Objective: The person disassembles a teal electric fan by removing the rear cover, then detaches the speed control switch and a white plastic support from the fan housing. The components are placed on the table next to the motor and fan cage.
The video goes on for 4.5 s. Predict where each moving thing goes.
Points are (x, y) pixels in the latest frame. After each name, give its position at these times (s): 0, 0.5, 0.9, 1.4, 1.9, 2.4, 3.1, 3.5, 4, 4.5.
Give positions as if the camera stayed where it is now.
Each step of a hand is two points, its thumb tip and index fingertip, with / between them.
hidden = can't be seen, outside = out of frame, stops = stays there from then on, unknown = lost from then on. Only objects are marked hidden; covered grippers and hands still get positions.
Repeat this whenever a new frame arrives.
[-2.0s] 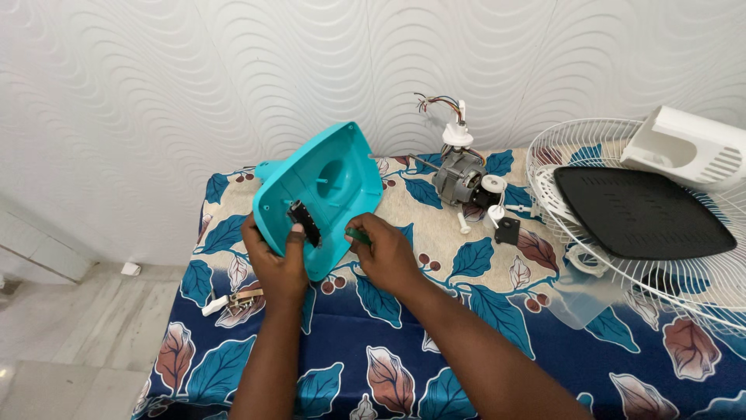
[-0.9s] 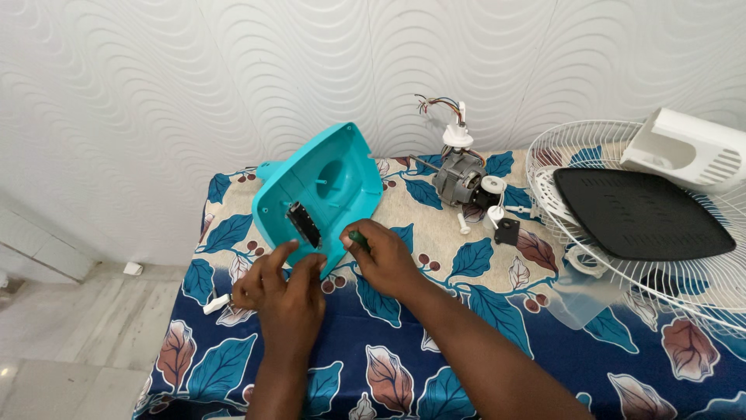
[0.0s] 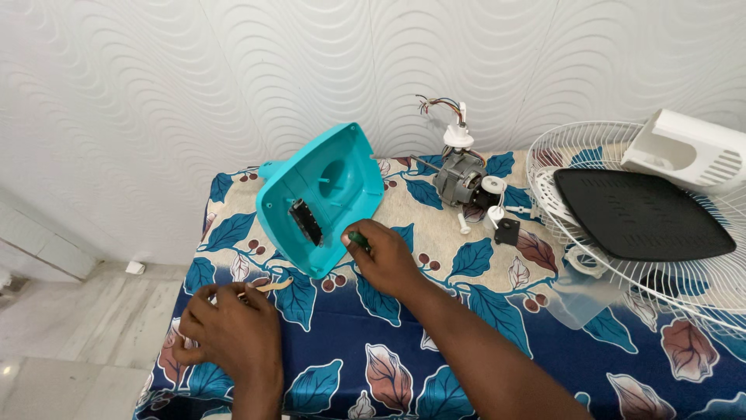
green-handled screwdriver: (358, 239) (355, 241) (355, 227) (353, 223) (347, 230) (337, 238) (332, 245) (333, 244) (333, 246) (338, 240)
left hand: (248, 293)/(242, 297) (260, 285)/(250, 289) (251, 242)/(262, 233) (247, 206)/(288, 193) (245, 217)/(282, 200) (281, 214)/(289, 202) (290, 209)/(292, 227) (290, 216)/(291, 227) (291, 216)/(292, 226) (293, 217)/(294, 218)
right hand: (345, 241)/(346, 238) (342, 243)/(346, 239) (343, 233)/(356, 243) (345, 228)/(359, 240) (330, 234)/(340, 231) (318, 248)/(327, 217) (324, 252)/(324, 221) (324, 250)/(328, 222) (319, 247)/(324, 216) (318, 240)/(325, 217)

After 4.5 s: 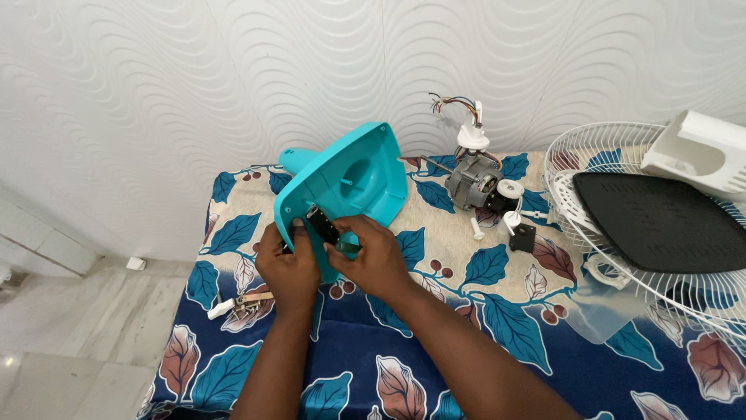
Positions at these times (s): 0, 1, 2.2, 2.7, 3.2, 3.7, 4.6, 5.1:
teal plastic fan base with stem: (340, 194) (340, 193) (341, 193) (340, 195) (340, 194) (325, 196) (319, 194) (317, 195)
black speed switch with white buttons: (324, 225) (325, 224) (320, 230) (325, 226) (327, 228) (337, 217) (380, 208) (386, 225)
green-handled screwdriver: (347, 247) (348, 247) (346, 252) (351, 249) (350, 251) (363, 245) (396, 218) (401, 225)
left hand: (300, 223)/(301, 224) (299, 222)/(298, 222) (302, 224)/(299, 218) (301, 222)/(300, 224) (299, 224)/(299, 225) (278, 220)/(277, 214) (299, 221)/(269, 206) (297, 223)/(270, 209)
right hand: (326, 248)/(334, 224) (327, 247)/(334, 221) (326, 252)/(338, 229) (323, 247)/(338, 226) (325, 250)/(341, 228) (338, 237)/(349, 220) (385, 218)/(392, 217) (396, 233)/(409, 229)

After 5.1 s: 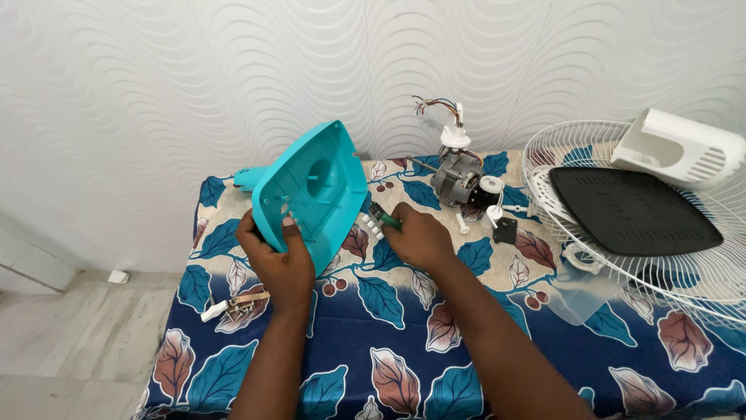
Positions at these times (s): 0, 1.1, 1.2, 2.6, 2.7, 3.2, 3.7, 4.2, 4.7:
black speed switch with white buttons: (375, 222) (401, 238) (399, 239) (414, 221) (414, 221) (412, 218) (413, 222) (446, 238) (476, 227)
green-handled screwdriver: (389, 220) (427, 211) (424, 212) (446, 213) (446, 213) (448, 213) (447, 217) (476, 242) (506, 247)
left hand: (289, 220)/(262, 208) (402, 258)/(390, 218) (405, 262)/(393, 226) (411, 236)/(407, 207) (411, 236)/(405, 208) (410, 239)/(401, 205) (412, 238)/(402, 208) (435, 255)/(431, 222) (441, 256)/(437, 222)
right hand: (385, 228)/(397, 224) (412, 225)/(403, 224) (410, 225)/(403, 226) (412, 238)/(419, 208) (413, 239)/(421, 210) (418, 235)/(421, 209) (420, 240)/(427, 209) (449, 258)/(459, 226) (476, 249)/(504, 233)

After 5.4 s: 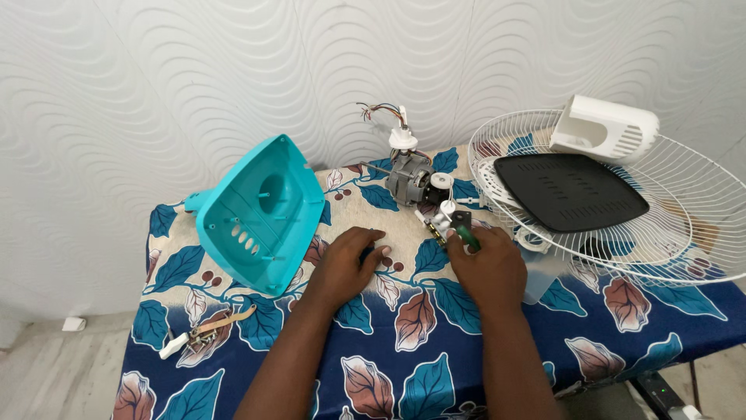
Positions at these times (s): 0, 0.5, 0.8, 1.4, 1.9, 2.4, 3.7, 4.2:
green-handled screwdriver: (466, 237) (466, 232) (396, 218) (351, 211) (340, 218) stops
left hand: (385, 250)/(382, 236) (377, 243)/(375, 231) (357, 229)/(354, 218) (331, 227)/(329, 213) (313, 232)/(320, 219) (228, 237)/(184, 232) (297, 251)/(288, 219) (333, 258)/(288, 225)
right hand: (446, 235)/(463, 238) (450, 230)/(465, 232) (384, 216)/(396, 216) (341, 217)/(346, 220) (338, 223)/(345, 223) (337, 224)/(344, 227) (334, 218)/(344, 226) (333, 218)/(343, 225)

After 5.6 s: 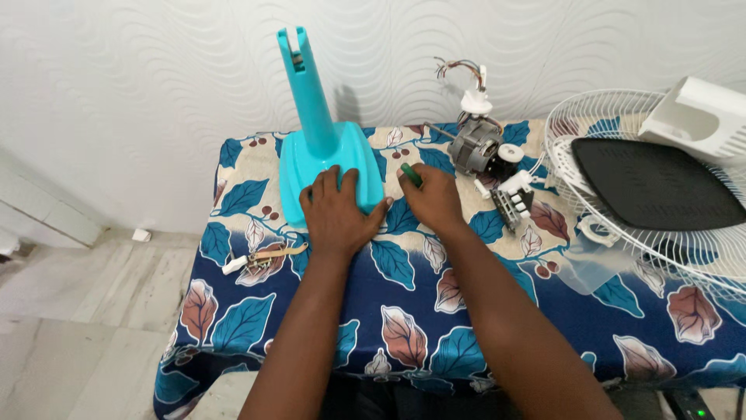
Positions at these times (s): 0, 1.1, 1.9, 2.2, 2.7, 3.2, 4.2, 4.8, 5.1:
teal plastic fan base with stem: (325, 153) (323, 150) (342, 124) (325, 127) (321, 129) (330, 123) (304, 120) (288, 132) (279, 134)
left hand: (388, 202)/(353, 171) (352, 181)/(288, 174) (341, 171)/(324, 160) (316, 173)/(314, 167) (313, 165)/(272, 151) (328, 168)/(291, 155) (299, 165)/(264, 165) (267, 169)/(223, 161) (259, 173)/(217, 169)

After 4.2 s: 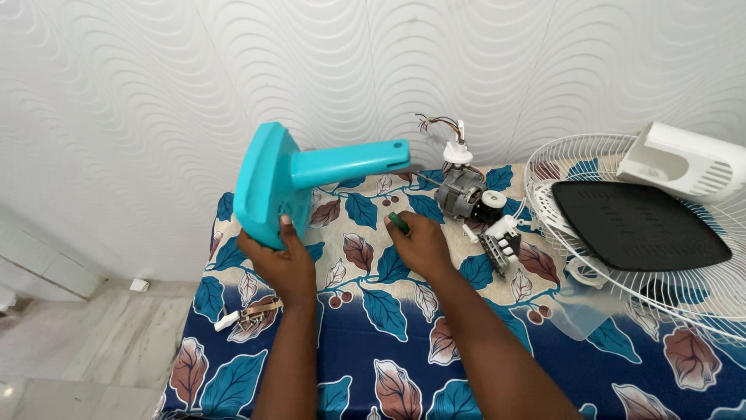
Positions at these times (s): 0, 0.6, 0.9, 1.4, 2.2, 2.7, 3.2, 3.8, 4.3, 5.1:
teal plastic fan base with stem: (290, 174) (276, 185) (267, 187) stops
green-handled screwdriver: (399, 223) (398, 222) (398, 223) (403, 220) (451, 199) (461, 199) (457, 195) (454, 202) (448, 201) (422, 210)
grey fan motor with white bracket and wires: (462, 192) (462, 192) (462, 192) (462, 192) (461, 187) (460, 187) (456, 186) (457, 190) (447, 190) (407, 198)
left hand: (286, 217)/(252, 218) (255, 222)/(212, 216) (247, 225)/(206, 224) (255, 224)/(200, 232) (379, 221)/(379, 218) (379, 223)/(380, 219) (378, 222)/(380, 218) (379, 223)/(381, 219) (381, 222)/(382, 221) (393, 237)/(382, 206)
right hand: (384, 221)/(395, 234) (385, 219)/(394, 232) (385, 220)/(395, 231) (390, 215)/(400, 228) (441, 190)/(467, 175) (449, 199)/(469, 192) (457, 201)/(466, 191) (448, 201)/(475, 186) (443, 204)/(460, 181) (393, 204)/(418, 193)

